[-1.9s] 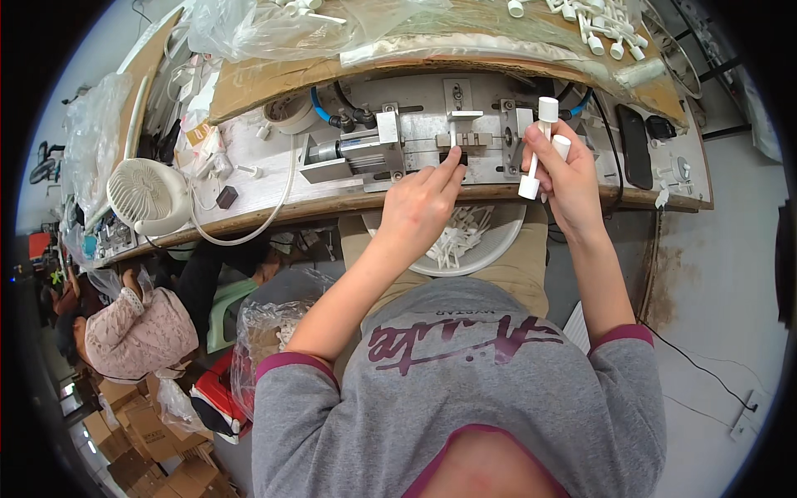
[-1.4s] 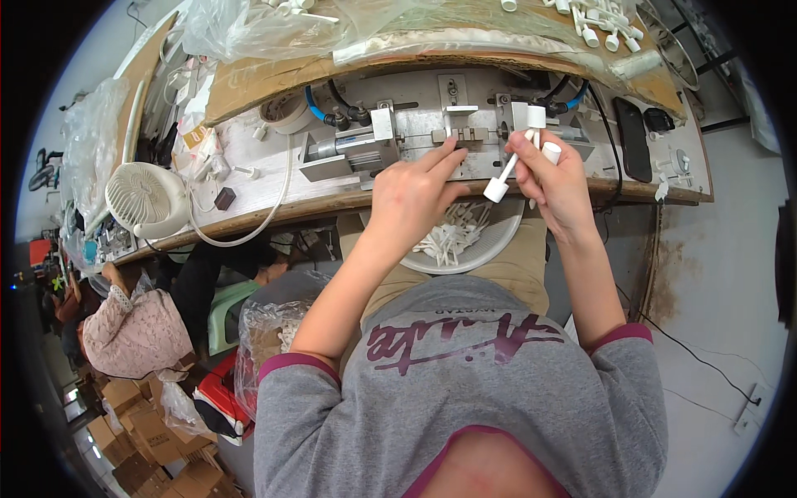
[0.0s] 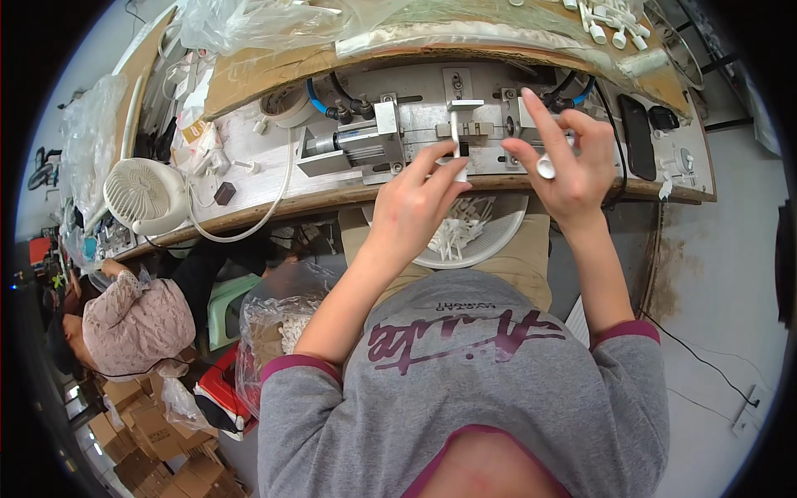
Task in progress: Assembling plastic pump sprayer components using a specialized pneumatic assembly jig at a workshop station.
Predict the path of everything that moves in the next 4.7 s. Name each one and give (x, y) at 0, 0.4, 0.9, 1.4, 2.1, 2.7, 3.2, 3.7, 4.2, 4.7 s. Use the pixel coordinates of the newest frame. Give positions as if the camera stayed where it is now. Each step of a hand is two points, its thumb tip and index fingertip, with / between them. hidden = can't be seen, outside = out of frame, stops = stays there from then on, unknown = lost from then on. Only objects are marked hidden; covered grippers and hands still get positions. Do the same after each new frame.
handful of white pump stems: (547, 164) (567, 150) (474, 148) (452, 120) hidden hidden hidden hidden hidden hidden
white plastic pump stem: (456, 142) (453, 122) hidden hidden hidden hidden hidden hidden hidden hidden
white plastic pump stem: hidden hidden (320, 13) outside (331, 106) (390, 176) (411, 190) (429, 213) (442, 178) (461, 128)
left hand: (464, 186)/(464, 160) (463, 179)/(462, 156) (289, 3)/outside (411, 6)/(405, 0) (376, 149)/(340, 122) (418, 216)/(403, 194) (435, 228)/(419, 208) (446, 245)/(434, 226) (460, 220)/(451, 198) (462, 184)/(465, 166)
right hand: (508, 141)/(525, 101) (530, 162)/(541, 120) (481, 180)/(479, 162) (467, 178)/(467, 169) outside outside outside outside outside outside

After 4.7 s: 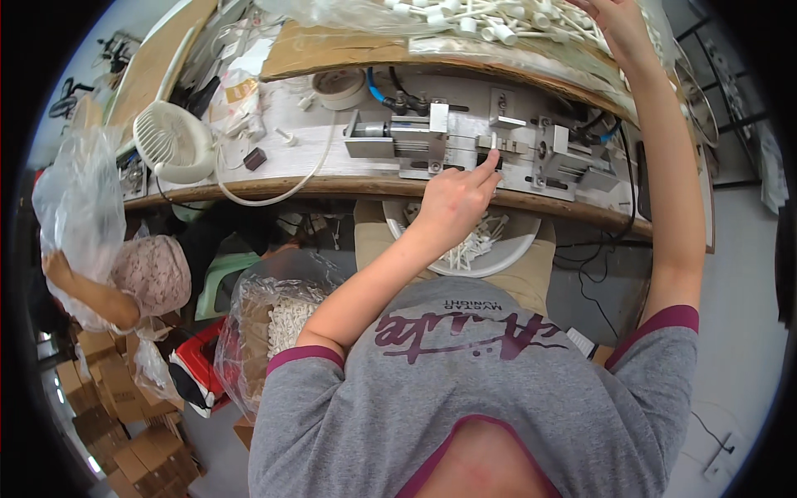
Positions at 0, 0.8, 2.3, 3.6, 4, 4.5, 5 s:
white plastic pump stem: (494, 144) (487, 167) hidden hidden hidden hidden hidden
white plastic pump stem: hidden hidden (529, 80) (487, 141) hidden hidden hidden
white plastic pump stem: hidden hidden hidden (431, 40) (485, 145) (487, 135) hidden
white plastic pump stem: hidden hidden hidden hidden (494, 37) (552, 88) (487, 135)
left hand: (486, 195)/(492, 179) (476, 103)/(475, 78) (484, 188)/(489, 169) (449, 53)/(447, 22) (485, 195)/(486, 173) (486, 188)/(488, 165) (470, 30)/(465, 15)
right hand: outside (530, 180)/(539, 163) (527, 108)/(536, 89) (487, 170)/(493, 154) (478, 42)/(499, 35) (549, 120)/(555, 98) (494, 185)/(494, 176)

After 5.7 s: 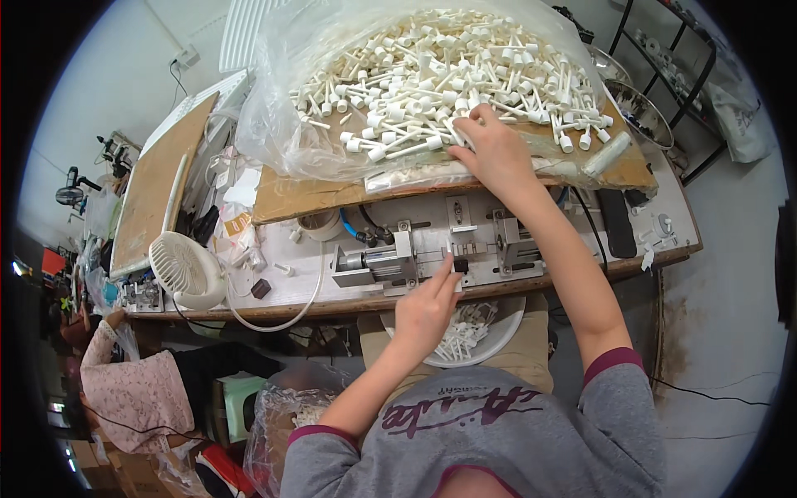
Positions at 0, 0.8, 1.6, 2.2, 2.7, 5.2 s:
white plastic pump stem: (450, 248) (457, 290) hidden hidden hidden hidden
white plastic pump stem: (458, 134) (457, 234) (455, 255) hidden hidden hidden
white plastic pump stem: hidden hidden (485, 209) (452, 241) (457, 266) hidden
white plastic pump stem: hidden hidden hidden (452, 151) (479, 251) hidden
left hand: (457, 293)/(456, 277) (457, 274)/(458, 243) (473, 281)/(460, 245) (461, 291)/(460, 274) (438, 206)/(429, 194) (458, 287)/(460, 272)
right hand: (455, 148)/(463, 132) (469, 189)/(467, 168) (473, 186)/(481, 202) (456, 157)/(445, 143) (485, 279)/(484, 262) unknown

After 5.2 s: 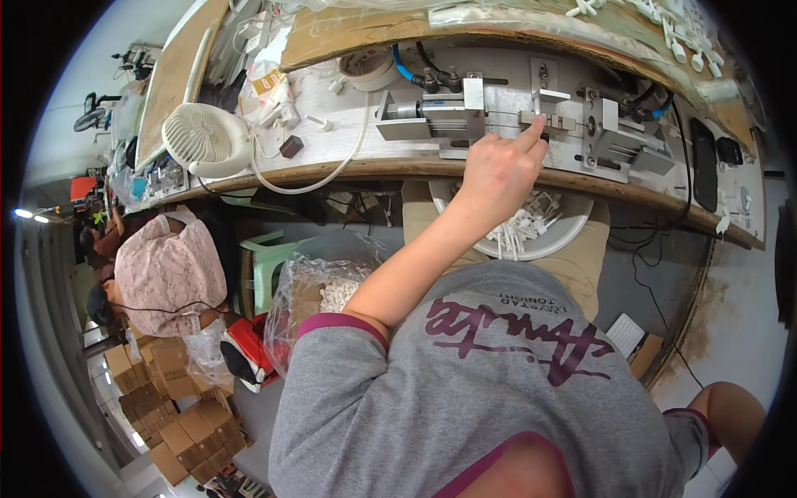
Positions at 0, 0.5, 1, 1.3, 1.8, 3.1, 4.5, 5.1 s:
handful of white pump stems: hidden hidden hidden hidden hidden (575, 45) (471, 137) (507, 142)
white plastic pump stem: hidden hidden hidden hidden hidden hidden (534, 111) (520, 190)
left hand: (530, 166)/(536, 149) (532, 165)/(537, 149) (530, 168)/(538, 149) (528, 167)/(536, 148) (528, 169)/(534, 153) (587, 67)/(567, 45) (472, 126)/(494, 137) (512, 151)/(527, 133)

